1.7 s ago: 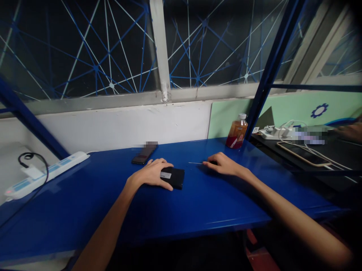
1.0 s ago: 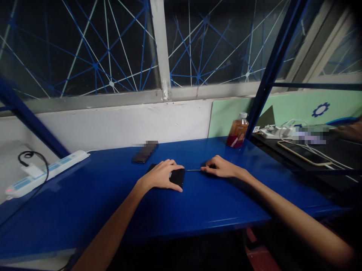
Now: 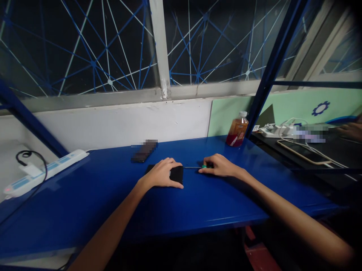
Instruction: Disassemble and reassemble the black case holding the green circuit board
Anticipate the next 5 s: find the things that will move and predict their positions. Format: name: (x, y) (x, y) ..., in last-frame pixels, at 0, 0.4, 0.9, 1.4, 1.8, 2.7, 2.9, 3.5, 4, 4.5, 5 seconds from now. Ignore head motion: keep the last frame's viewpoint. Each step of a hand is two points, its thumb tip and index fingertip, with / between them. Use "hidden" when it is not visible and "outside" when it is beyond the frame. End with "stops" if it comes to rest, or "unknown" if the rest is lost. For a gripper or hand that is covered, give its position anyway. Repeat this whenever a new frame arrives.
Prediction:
right hand: (200, 172)/(207, 169) (201, 166)/(206, 167) (201, 170)/(204, 167) (201, 171)/(206, 165) (201, 167)/(207, 166) (202, 169)/(207, 166) (202, 171)/(207, 166) (202, 167)/(206, 164) (202, 167)/(202, 162) stops

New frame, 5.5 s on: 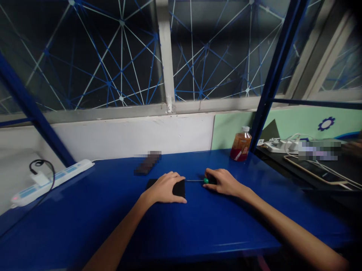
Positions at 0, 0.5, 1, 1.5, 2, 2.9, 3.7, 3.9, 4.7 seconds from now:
green and black screwdriver: (205, 181) (206, 181) (205, 180) (207, 179) (208, 178) (208, 178) (210, 174) (210, 175) (211, 178)
left hand: (188, 204)/(187, 178) (188, 205)/(187, 178) (188, 205)/(187, 178) (187, 205)/(189, 177) (193, 208)/(193, 184) (194, 204)/(193, 180) (191, 204)/(192, 177) (188, 204)/(189, 177) (190, 194)/(187, 170)
right hand: (205, 184)/(207, 179) (206, 185)/(209, 182) (206, 183)/(208, 180) (207, 182)/(210, 180) (208, 181)/(212, 179) (209, 181)/(211, 178) (210, 177)/(214, 176) (209, 178)/(214, 177) (208, 182)/(215, 179)

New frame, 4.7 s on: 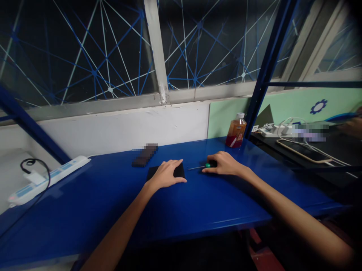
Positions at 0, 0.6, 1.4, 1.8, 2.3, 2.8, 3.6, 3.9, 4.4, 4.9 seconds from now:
green and black screwdriver: (207, 166) (202, 171) stops
right hand: (204, 169)/(211, 166) (199, 174)/(206, 175) (199, 174)/(207, 175) (201, 173)/(205, 174) (201, 179)/(205, 173) stops

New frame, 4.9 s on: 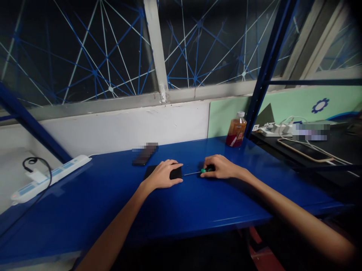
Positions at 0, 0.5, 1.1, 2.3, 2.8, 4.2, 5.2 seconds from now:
left hand: (183, 180)/(185, 165) (185, 178)/(185, 164) (186, 177)/(187, 170) (185, 169)/(185, 171) (183, 166)/(186, 170) (183, 178)/(186, 174) (184, 170)/(185, 172)

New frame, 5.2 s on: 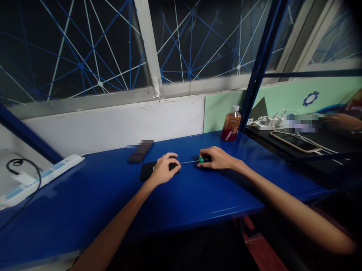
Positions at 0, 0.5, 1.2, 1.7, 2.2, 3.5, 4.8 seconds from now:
black case with white label: (159, 170) (164, 166) (170, 166) (171, 165) (170, 167) (171, 165) (177, 162)
left hand: (180, 165)/(181, 167) (176, 173)/(177, 155) (181, 171)/(181, 157) (184, 167)/(182, 154) (181, 171)/(181, 158) (175, 171)/(173, 159) (182, 170)/(178, 158)
right hand: (199, 165)/(203, 161) (202, 161)/(207, 157) (202, 160)/(207, 157) (202, 159)/(207, 157) (203, 158)/(207, 156) stops

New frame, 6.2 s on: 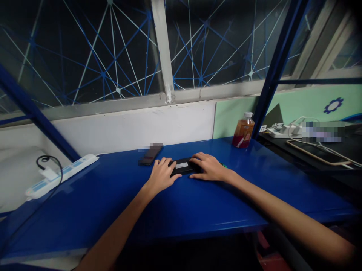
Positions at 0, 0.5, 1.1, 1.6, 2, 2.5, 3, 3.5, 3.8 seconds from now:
left hand: (180, 173)/(177, 163) (183, 175)/(177, 165) (183, 177)/(178, 164) (183, 175)/(176, 163) (183, 176)/(176, 165) (183, 176)/(177, 166) (182, 177)/(177, 168) (177, 177)/(176, 169) (175, 180)/(176, 166)

